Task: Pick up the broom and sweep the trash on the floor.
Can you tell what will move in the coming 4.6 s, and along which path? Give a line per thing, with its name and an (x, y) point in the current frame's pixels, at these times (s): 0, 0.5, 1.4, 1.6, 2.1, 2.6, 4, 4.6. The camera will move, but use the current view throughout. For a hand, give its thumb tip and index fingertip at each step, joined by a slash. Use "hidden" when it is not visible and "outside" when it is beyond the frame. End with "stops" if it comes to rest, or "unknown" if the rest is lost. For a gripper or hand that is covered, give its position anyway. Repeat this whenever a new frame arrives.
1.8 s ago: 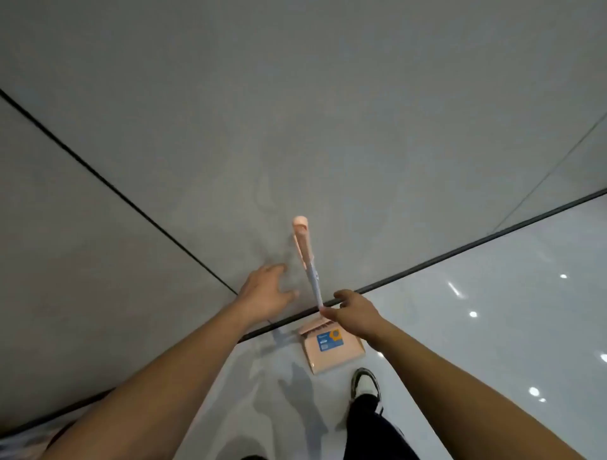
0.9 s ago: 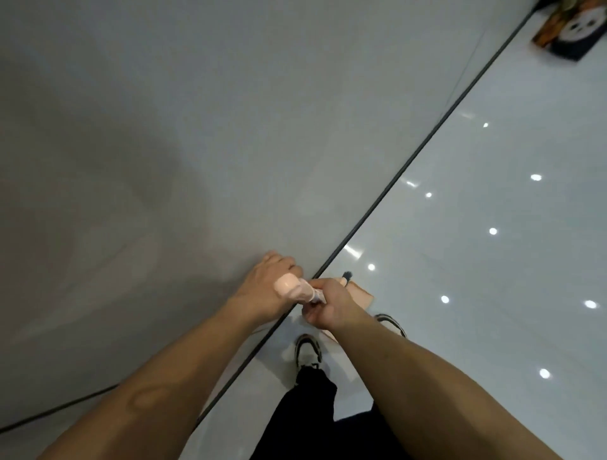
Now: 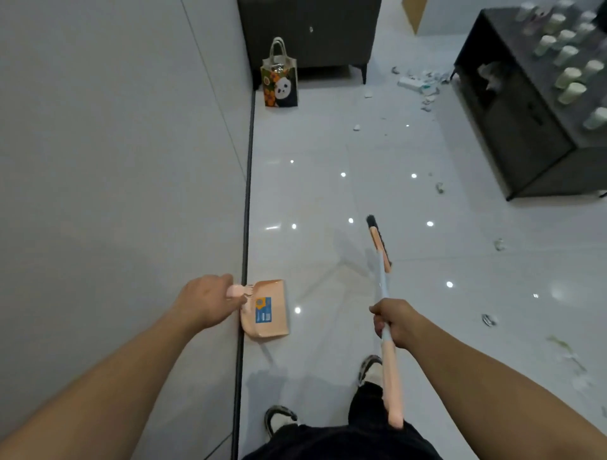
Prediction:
peach broom with white pole: (383, 283) (430, 269) (450, 114) (428, 68) (381, 26) (404, 27) outside outside
peach long-handled dustpan: (265, 309) (306, 290) hidden hidden hidden hidden hidden hidden
left hand: (246, 296)/(226, 292) (301, 257)/(292, 239) (406, 102)/(401, 97) (394, 64)/(387, 62) (364, 26)/(357, 28) (391, 2)/(388, 6) outside outside
right hand: (373, 315)/(373, 311) (426, 296)/(425, 294) (442, 132)/(444, 134) (423, 83)/(425, 92) (391, 43)/(386, 46) (420, 36)/(416, 45) (402, 8)/(404, 4) outside

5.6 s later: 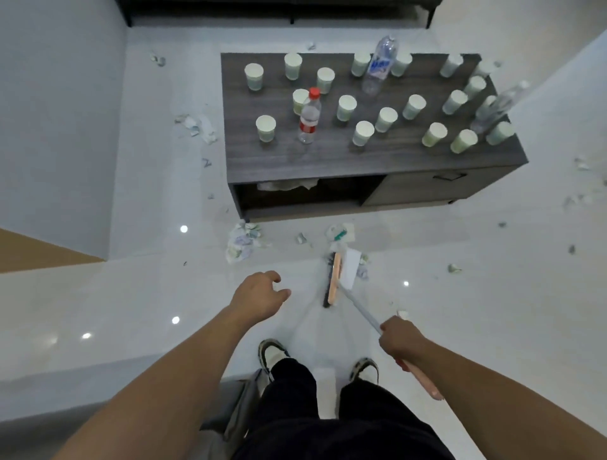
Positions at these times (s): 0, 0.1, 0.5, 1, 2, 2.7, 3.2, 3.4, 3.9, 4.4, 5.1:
peach broom with white pole: (361, 309) (360, 311) (253, 283) (286, 271) (342, 239) (470, 261) (425, 288) (337, 294) (366, 326) (508, 318) (496, 303)
flat white box: (349, 268) (360, 269) (362, 267) (362, 267) (362, 267) (382, 268) (385, 284) (385, 284) (385, 284) (449, 280) (459, 274)
clear wrapper with teal edge: (340, 234) (344, 234) (350, 235) (350, 235) (350, 235) (424, 234) (434, 264) (434, 264) (434, 264) (479, 256) (469, 248)
heap of crumpled paper scraps: (243, 241) (243, 241) (227, 239) (258, 226) (377, 230) (408, 240) (412, 259) (394, 265) (394, 265) (489, 258) (446, 251)
left hand: (289, 286)/(276, 276) (288, 286)/(277, 275) (228, 284)/(219, 273) (229, 287)/(220, 279) (337, 259)/(324, 252) (422, 241)/(409, 232) (360, 250)/(349, 240) (291, 274)/(282, 267) (303, 288)/(292, 279) (425, 269)/(411, 258) (474, 217)/(462, 206)
right hand: (389, 339)/(385, 338) (383, 342)/(380, 339) (290, 298)/(276, 296) (311, 283)/(306, 286) (370, 257)/(354, 252) (493, 279)/(488, 287) (457, 307)/(443, 308) (371, 314)/(356, 308) (407, 352)/(390, 342) (545, 351)/(537, 349) (532, 336)/(523, 335)

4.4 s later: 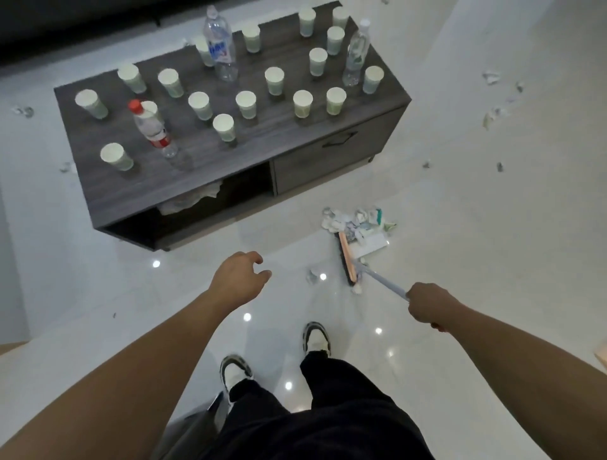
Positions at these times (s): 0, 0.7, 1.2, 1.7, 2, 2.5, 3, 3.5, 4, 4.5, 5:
peach broom with white pole: (384, 282) (371, 269) (356, 216) (368, 189) (435, 169) (494, 156) (447, 213) (423, 189) (502, 110) (567, 103) (590, 118)
flat white box: (369, 245) (388, 232) (388, 232) (388, 232) (399, 221) (429, 210) (429, 210) (429, 210) (493, 156) (485, 146) (485, 146)
clear wrapper with teal edge: (376, 216) (391, 203) (391, 203) (391, 203) (407, 192) (492, 166) (500, 157) (500, 157) (543, 121) (517, 159) (517, 159)
heap of crumpled paper scraps: (352, 226) (371, 213) (371, 213) (371, 213) (390, 197) (474, 167) (485, 159) (485, 159) (483, 154) (484, 142) (484, 142)
left hand: (269, 267)/(259, 257) (310, 193)/(303, 183) (322, 147)/(319, 142) (349, 116)/(342, 113) (390, 99)/(381, 97) (472, 93)/(468, 91) (489, 123)/(494, 127) (487, 125)/(493, 129) (520, 76)/(519, 80) (559, 54)/(556, 59) (585, 70)/(577, 72)
right hand: (420, 306)/(416, 305) (406, 294)/(404, 293) (382, 249)/(379, 247) (392, 209)/(391, 212) (466, 184)/(462, 187) (494, 187)/(493, 193) (408, 219)/(408, 213) (410, 179)/(417, 178) (487, 110)/(495, 110) (550, 104)/(554, 99) (582, 128)/(588, 128)

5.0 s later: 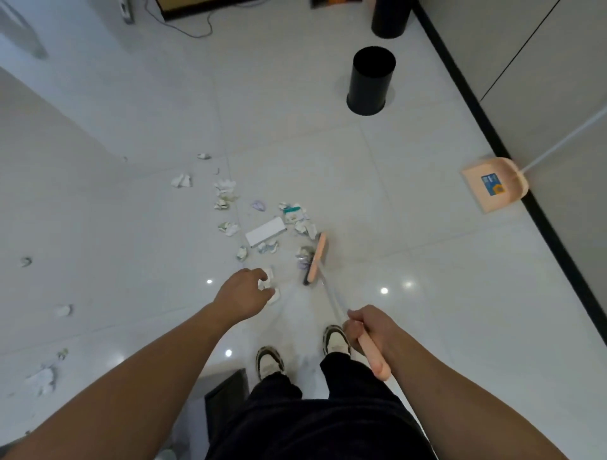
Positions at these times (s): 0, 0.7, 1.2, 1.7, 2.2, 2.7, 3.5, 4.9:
peach broom with white pole: (335, 300) (295, 214) (174, 157) (162, 90) (171, 98) (209, 128) (189, 164) (142, 41)
flat white box: (266, 231) (266, 231) (206, 222) (191, 208) (191, 208) (233, 242) (245, 260) (245, 260)
clear wrapper with teal edge: (292, 212) (292, 212) (206, 185) (204, 176) (204, 176) (241, 194) (252, 210) (252, 210)
heap of crumpled paper scraps: (266, 245) (266, 245) (193, 195) (129, 128) (179, 160) (234, 208) (242, 243) (242, 243)
left hand: (272, 286)/(265, 276) (205, 227)/(199, 223) (131, 170)/(129, 172) (108, 132)/(103, 140) (147, 136)/(144, 152) (212, 167)/(211, 185) (256, 163)/(262, 180) (152, 80)/(153, 96)
right hand: (348, 318)/(352, 318) (296, 232)/(292, 228) (184, 166)/(183, 162) (171, 98)/(172, 101) (185, 96)/(187, 101) (225, 113)/(224, 112) (193, 146)/(197, 146) (162, 33)/(160, 30)

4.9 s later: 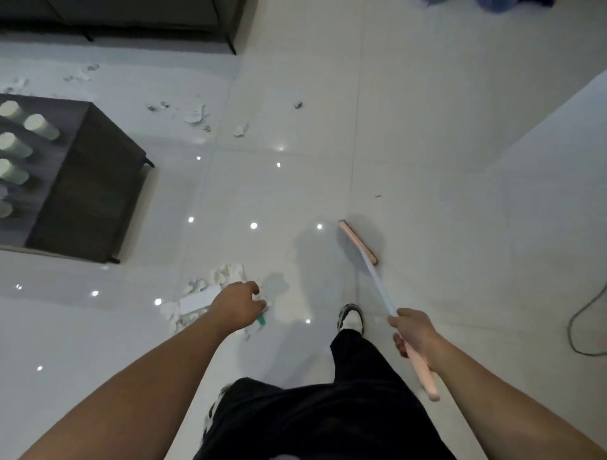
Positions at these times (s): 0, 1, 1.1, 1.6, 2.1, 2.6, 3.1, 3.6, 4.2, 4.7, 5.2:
peach broom with white pole: (381, 289) (371, 155) (344, 163) (301, 120) (316, 9) outside (239, 4) outside outside outside outside
small gray paper ball: (298, 104) (298, 104) (298, 104) (298, 104) (298, 104) (298, 104) (238, 143) (237, 147) (237, 147) (237, 147) hidden
small white crumpled tissue: (240, 130) (240, 130) (240, 130) (240, 130) (240, 130) (240, 130) (190, 14) (220, 143) (220, 143) (220, 143) hidden
large white crumpled tissue: (195, 116) (195, 116) (195, 116) (195, 116) (195, 116) (195, 116) (195, 116) (195, 116) outside (188, 123) (188, 123)
left hand: (264, 298)/(257, 289) (308, 137)/(300, 139) (295, 130)/(287, 134) (246, 106)/(235, 116) (273, 23)/(264, 35) (232, 30)/(226, 42) (214, 31)/(210, 43) (187, 11)/(184, 27) outside outside outside
right hand: (389, 324)/(391, 323) (387, 176)/(382, 174) (367, 177)/(360, 180) (323, 118)/(321, 123) (333, 14)/(331, 19) outside/(309, 2) (254, 0)/(252, 4) outside outside outside outside

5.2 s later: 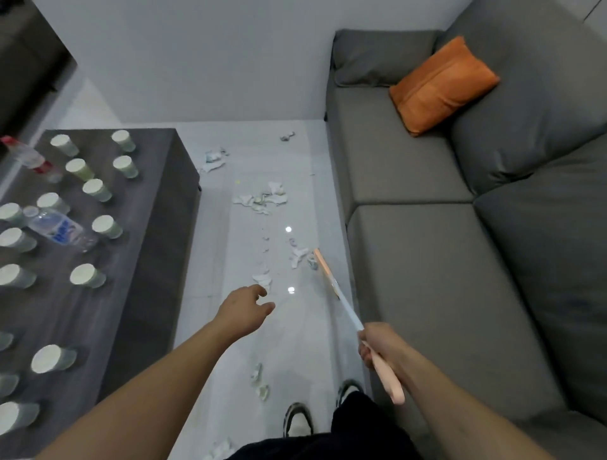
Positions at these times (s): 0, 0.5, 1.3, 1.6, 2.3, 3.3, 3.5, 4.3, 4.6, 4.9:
peach broom with white pole: (348, 308) (335, 177) (244, 83) (209, 63) (158, 17) (49, 51) (64, 60) (140, 38) (161, 35) (167, 28)
clump of white and bluish tissue: (214, 159) (214, 159) (214, 159) (214, 159) (214, 159) (214, 159) (214, 159) (157, 39) (192, 29) (199, 27)
left hand: (272, 301)/(264, 291) (259, 184)/(248, 185) (183, 79)/(178, 85) (157, 67)/(157, 73) (131, 31)/(126, 41) (76, 51)/(81, 59) (103, 47)/(112, 56) (159, 29)/(168, 37) (180, 25)/(189, 33) (188, 24)/(196, 30)
right hand: (362, 337)/(360, 337) (346, 191)/(345, 194) (251, 91)/(250, 92) (220, 71)/(219, 70) (171, 20)/(169, 20) (61, 47)/(62, 47) (78, 55)/(79, 53) (136, 36)/(133, 33) (153, 33)/(152, 32) (156, 28)/(157, 29)

